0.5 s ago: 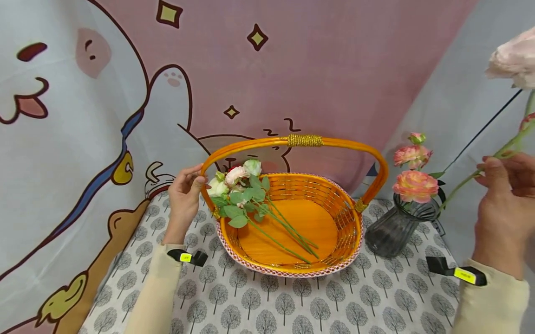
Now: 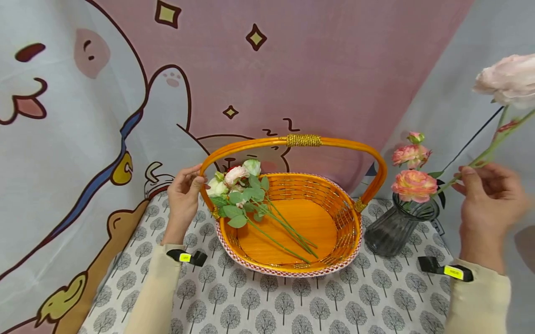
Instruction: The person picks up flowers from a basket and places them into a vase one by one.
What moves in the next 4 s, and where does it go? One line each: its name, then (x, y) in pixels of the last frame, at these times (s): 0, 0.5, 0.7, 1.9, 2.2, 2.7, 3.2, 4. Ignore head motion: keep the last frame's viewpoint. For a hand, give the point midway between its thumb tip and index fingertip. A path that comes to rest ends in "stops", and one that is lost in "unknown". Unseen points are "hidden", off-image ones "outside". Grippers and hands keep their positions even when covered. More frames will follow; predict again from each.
pale pink flower stem with white bud: (514, 93) (498, 113) (489, 119) (428, 154) stops
right hand: (480, 164) (463, 177) (460, 181) (429, 204) (430, 204) (441, 202) (425, 206) (360, 223)

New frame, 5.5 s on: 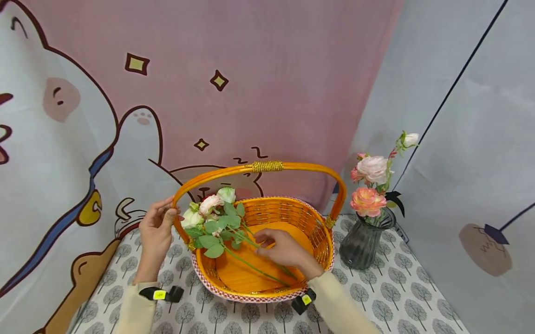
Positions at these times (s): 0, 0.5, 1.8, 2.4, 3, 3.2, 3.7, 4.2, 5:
cream rose with green leaves: (208, 238) (208, 238) (209, 234) (209, 231) (211, 230) (211, 228) (214, 222) (221, 214) (238, 200)
right hand: (258, 246) (247, 254) (249, 257) (248, 252) (248, 251) (248, 251) (251, 246) (258, 242) (272, 235)

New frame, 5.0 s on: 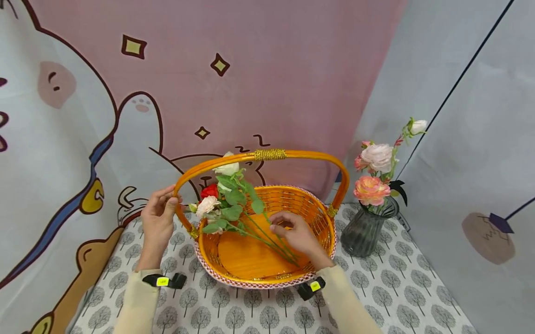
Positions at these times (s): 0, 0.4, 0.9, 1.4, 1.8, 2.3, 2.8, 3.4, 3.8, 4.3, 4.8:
cream rose with green leaves: (241, 190) (248, 180) (249, 186) (255, 194) (269, 196) (292, 196) (319, 173) (365, 132) (369, 128) (360, 143) (364, 143)
right hand: (275, 225) (282, 219) (294, 218) (310, 223) (325, 227) (343, 226) (370, 212) (398, 183) (393, 180) (381, 189) (381, 191)

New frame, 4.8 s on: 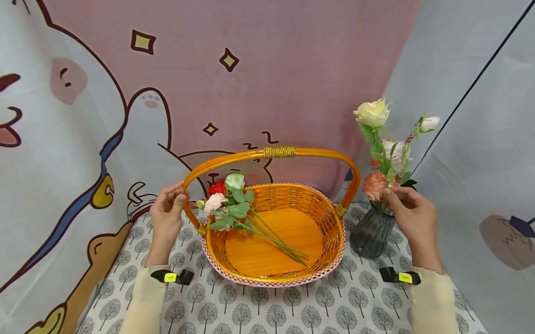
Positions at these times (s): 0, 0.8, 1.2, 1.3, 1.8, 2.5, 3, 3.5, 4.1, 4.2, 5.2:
cream rose with green leaves: (377, 141) (360, 156) (361, 159) (361, 159) (378, 165) (373, 167) stops
right hand: (393, 191) (387, 194) (387, 193) (386, 192) (391, 204) (397, 208) (399, 204) (361, 206) (327, 212) (323, 212) (289, 220)

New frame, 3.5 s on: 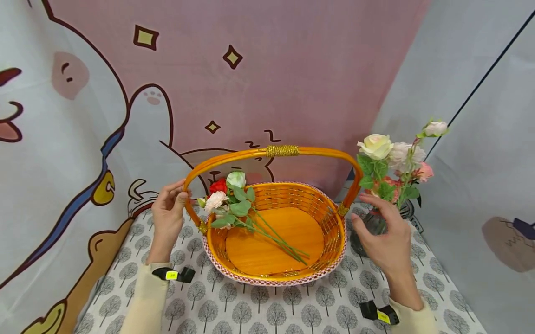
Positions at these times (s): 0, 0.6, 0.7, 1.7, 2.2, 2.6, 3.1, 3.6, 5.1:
right hand: (364, 206) (329, 212) (325, 212) (290, 219) (278, 222) (271, 224) (263, 227) (261, 230) (265, 227)

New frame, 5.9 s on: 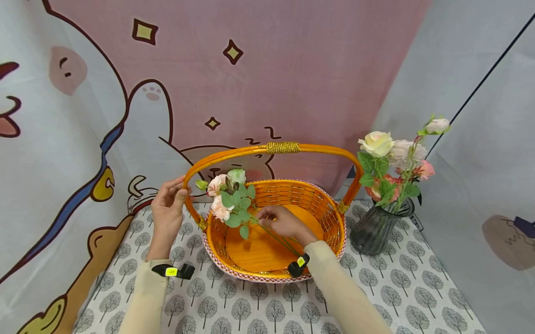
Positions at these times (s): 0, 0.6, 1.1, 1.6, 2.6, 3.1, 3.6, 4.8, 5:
peach flower sprig with green bud: (231, 201) (238, 190) (245, 188) (253, 190) (284, 205) (318, 198) (353, 174) (408, 119) (414, 108)
right hand: (263, 221) (271, 211) (281, 208) (293, 212) (330, 227) (352, 226) (372, 214) (405, 167) (409, 159)

